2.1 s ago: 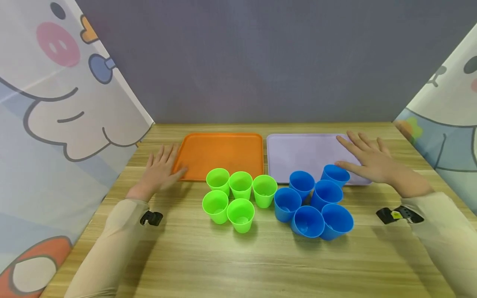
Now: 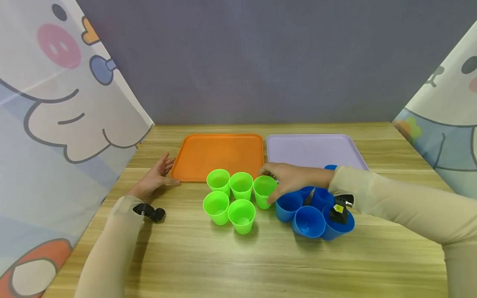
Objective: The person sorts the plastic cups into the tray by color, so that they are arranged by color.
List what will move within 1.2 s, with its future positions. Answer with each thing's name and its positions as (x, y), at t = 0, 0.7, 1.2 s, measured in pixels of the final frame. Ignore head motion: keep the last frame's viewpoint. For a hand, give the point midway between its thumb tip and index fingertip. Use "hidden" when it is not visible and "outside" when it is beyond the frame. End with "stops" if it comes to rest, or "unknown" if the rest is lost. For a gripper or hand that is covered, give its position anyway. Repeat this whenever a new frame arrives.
green plastic cup: (265, 191) (264, 187) (261, 168)
right hand: (262, 192) (263, 186) (260, 166)

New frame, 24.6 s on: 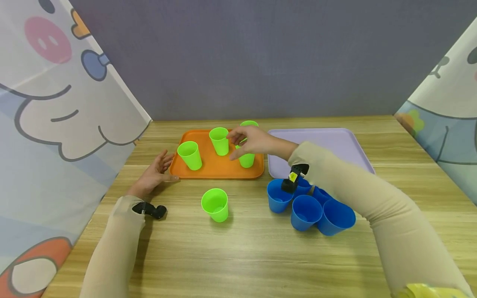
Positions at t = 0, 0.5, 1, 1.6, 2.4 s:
right hand: (227, 148) (213, 179) (208, 202) (209, 208) (209, 200)

